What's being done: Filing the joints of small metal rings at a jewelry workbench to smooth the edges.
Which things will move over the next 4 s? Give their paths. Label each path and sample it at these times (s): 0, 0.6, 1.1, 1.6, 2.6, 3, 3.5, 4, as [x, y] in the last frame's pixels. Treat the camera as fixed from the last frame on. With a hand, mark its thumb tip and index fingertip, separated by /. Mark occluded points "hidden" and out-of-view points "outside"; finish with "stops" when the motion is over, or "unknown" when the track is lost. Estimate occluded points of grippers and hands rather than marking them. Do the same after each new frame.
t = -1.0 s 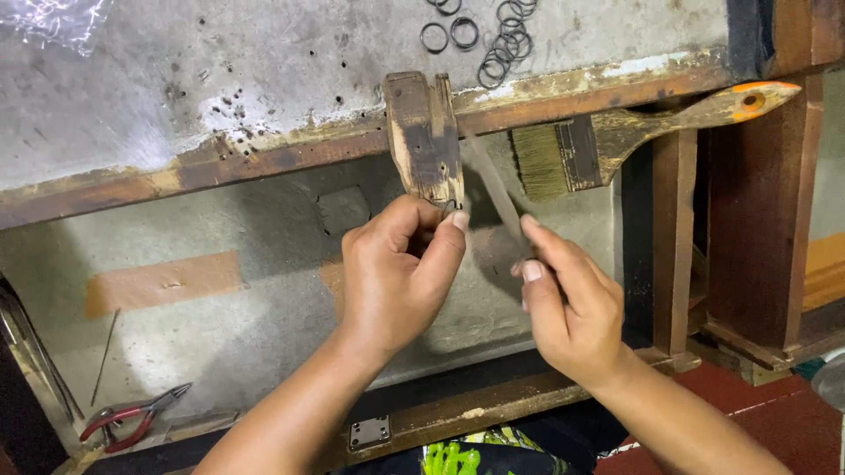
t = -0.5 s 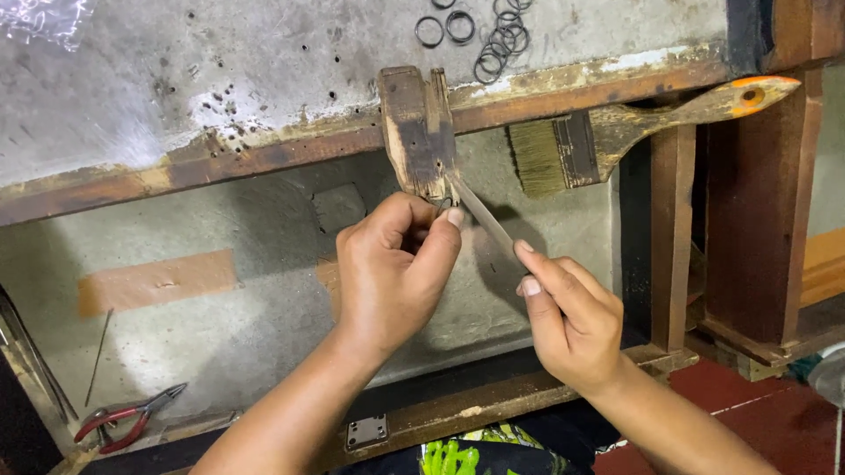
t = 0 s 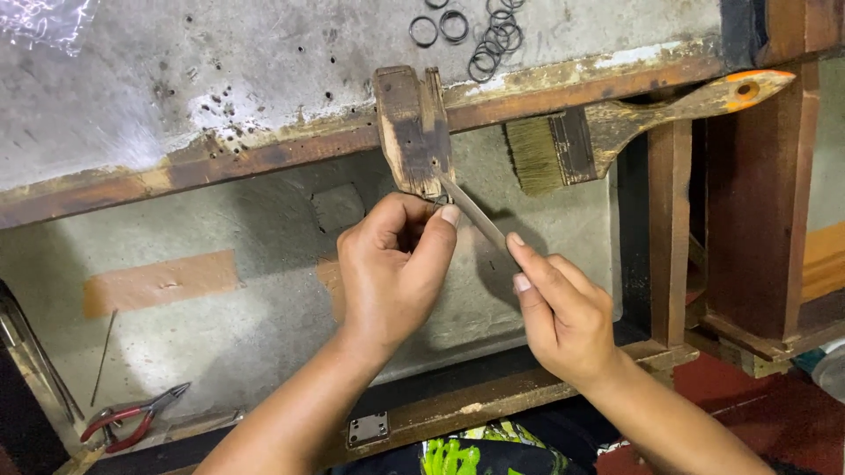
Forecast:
flat metal hand file: [478, 219] [495, 220] [480, 221] [467, 208] [440, 173] [438, 171] [489, 160] [540, 184]
small dark metal ring: [440, 201] [441, 201] [440, 200] [439, 201] [438, 200] [438, 200] [465, 234] [490, 262]
left hand: [442, 209]/[441, 225] [443, 211]/[445, 225] [442, 212]/[441, 227] [439, 210]/[441, 226] [441, 209]/[440, 227] [441, 209]/[440, 227] [467, 244]/[465, 258] [489, 275]/[487, 280]
right hand: [526, 277]/[512, 244] [531, 278]/[521, 243] [528, 283]/[514, 253] [519, 273]/[501, 239] [500, 247]/[480, 209] [499, 248]/[478, 210] [510, 245]/[504, 208] [502, 267]/[493, 250]

